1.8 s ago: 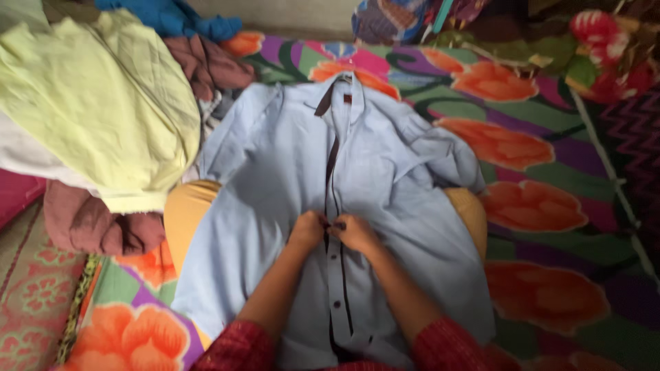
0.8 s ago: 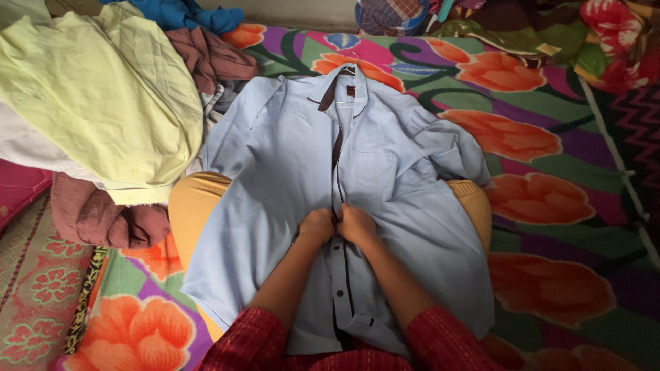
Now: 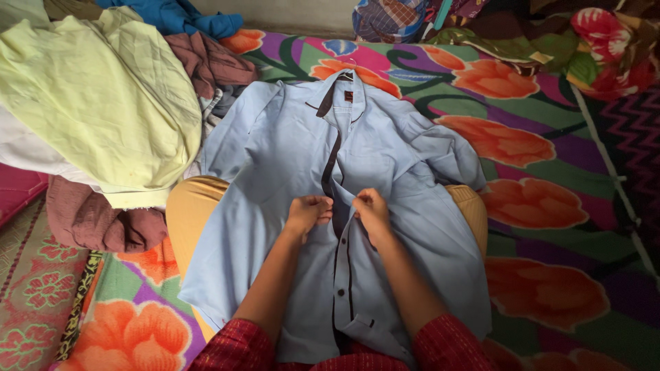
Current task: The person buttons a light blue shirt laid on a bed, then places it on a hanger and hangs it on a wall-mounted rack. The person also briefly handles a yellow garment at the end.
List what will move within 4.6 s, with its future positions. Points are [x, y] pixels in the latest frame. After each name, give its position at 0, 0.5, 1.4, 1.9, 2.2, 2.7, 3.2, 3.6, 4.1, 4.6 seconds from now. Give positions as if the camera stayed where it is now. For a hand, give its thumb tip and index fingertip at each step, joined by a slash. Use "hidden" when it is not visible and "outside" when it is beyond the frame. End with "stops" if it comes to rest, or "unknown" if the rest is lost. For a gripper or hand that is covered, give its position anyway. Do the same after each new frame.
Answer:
light blue button-up shirt: [338, 208] [339, 210] [339, 211] [337, 213] [338, 212] [338, 213] [338, 210] [334, 214] [333, 205] [334, 195]
left hand: [330, 202]/[330, 203] [336, 208]/[337, 207] [340, 207]/[338, 212] [337, 208]/[334, 209] [336, 207]/[334, 208] [339, 207]/[339, 207] [338, 213]/[338, 208] [326, 230]/[325, 225] [320, 198]/[320, 190] [313, 193]/[306, 178]
right hand: [354, 200]/[357, 197] [344, 208]/[347, 202] [340, 211]/[341, 201] [338, 215]/[341, 204] [338, 212]/[340, 213] [345, 210]/[341, 212] [344, 213]/[342, 216] [342, 214]/[340, 215] [323, 210]/[321, 186] [344, 192]/[343, 189]

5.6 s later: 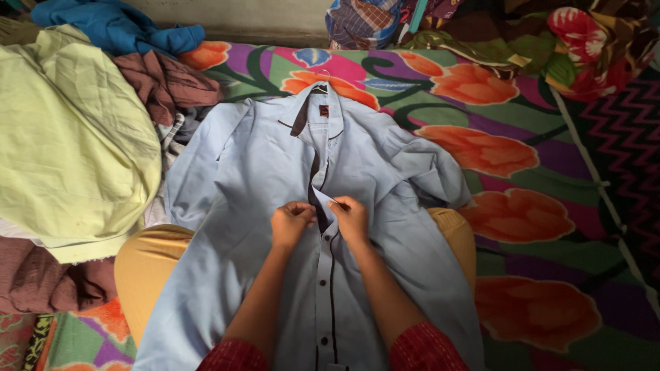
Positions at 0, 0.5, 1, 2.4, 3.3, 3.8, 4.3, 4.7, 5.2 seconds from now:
right hand: [329, 203]/[331, 202] [336, 200]/[341, 203] [326, 205]/[329, 205] [323, 209]/[325, 206] [322, 216]/[324, 208] [324, 213]/[325, 209] [322, 216]/[325, 211] [321, 215]/[325, 210] [326, 211]/[328, 212]

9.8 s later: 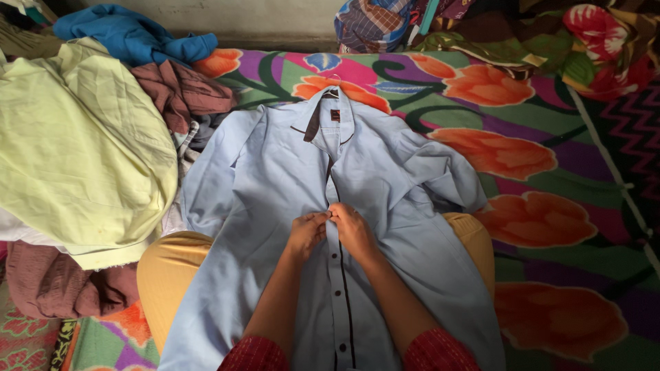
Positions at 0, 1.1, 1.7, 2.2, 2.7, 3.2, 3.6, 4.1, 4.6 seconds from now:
light blue button-up shirt: [333, 227] [334, 226] [334, 227] [334, 223] [338, 229] [340, 220] [339, 223] [347, 259] [356, 282]
left hand: [327, 213]/[329, 217] [330, 215]/[333, 216] [331, 219]/[332, 219] [307, 190]/[304, 182] [300, 207]/[294, 184] [293, 204]/[283, 185] [254, 233]/[244, 203] [196, 301]/[201, 287] [293, 264]/[294, 254]
right hand: [334, 216]/[332, 208] [338, 216]/[337, 214] [333, 220]/[342, 222] [402, 156]/[409, 156] [452, 139]/[450, 137] [427, 161]/[436, 150] [434, 201]/[434, 191] [511, 258]/[503, 248] [436, 239]/[441, 227]

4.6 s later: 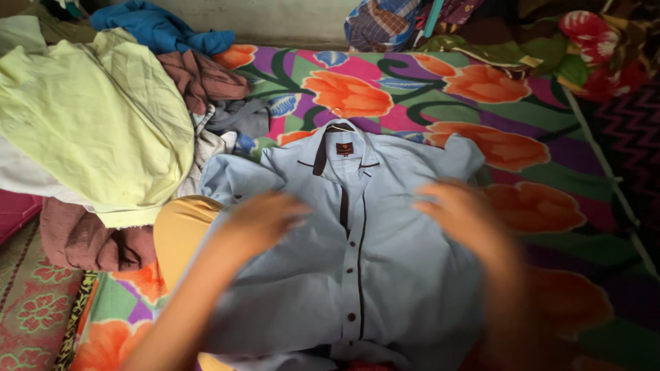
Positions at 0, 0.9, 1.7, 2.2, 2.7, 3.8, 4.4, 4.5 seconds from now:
left hand: [293, 227]/[295, 219] [338, 224]/[339, 219] [336, 214]/[333, 210] [339, 219]/[339, 212] [336, 213]/[337, 206] stops
right hand: [423, 213]/[429, 204] [341, 219]/[346, 215] [352, 219]/[348, 209] [360, 210]/[364, 207] [364, 204]/[359, 199] [348, 213]/[350, 201] [348, 207]/[347, 200] [346, 207]/[347, 198]

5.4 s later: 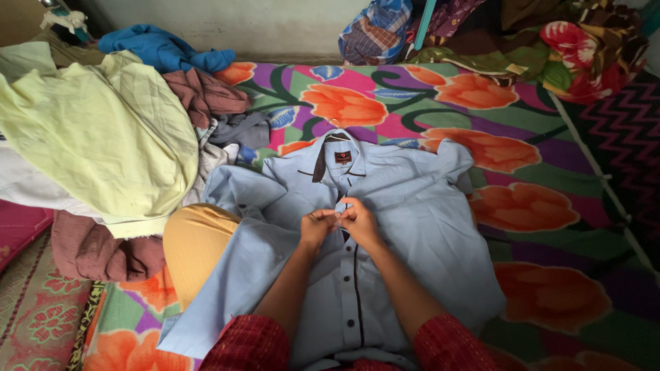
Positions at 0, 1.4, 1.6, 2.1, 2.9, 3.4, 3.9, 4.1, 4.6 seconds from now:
left hand: [336, 215]/[337, 214] [340, 215]/[341, 222] [340, 215]/[340, 223] [337, 212]/[335, 220] [338, 220]/[339, 219] [338, 231]/[335, 218] [350, 246]/[347, 225] stops
right hand: [339, 220]/[342, 201] [339, 217]/[343, 206] [339, 217]/[345, 205] [345, 213]/[347, 204] [342, 219]/[343, 222] [352, 189]/[349, 187] [335, 192]/[339, 185] [334, 179]/[339, 178] [333, 168]/[338, 164]

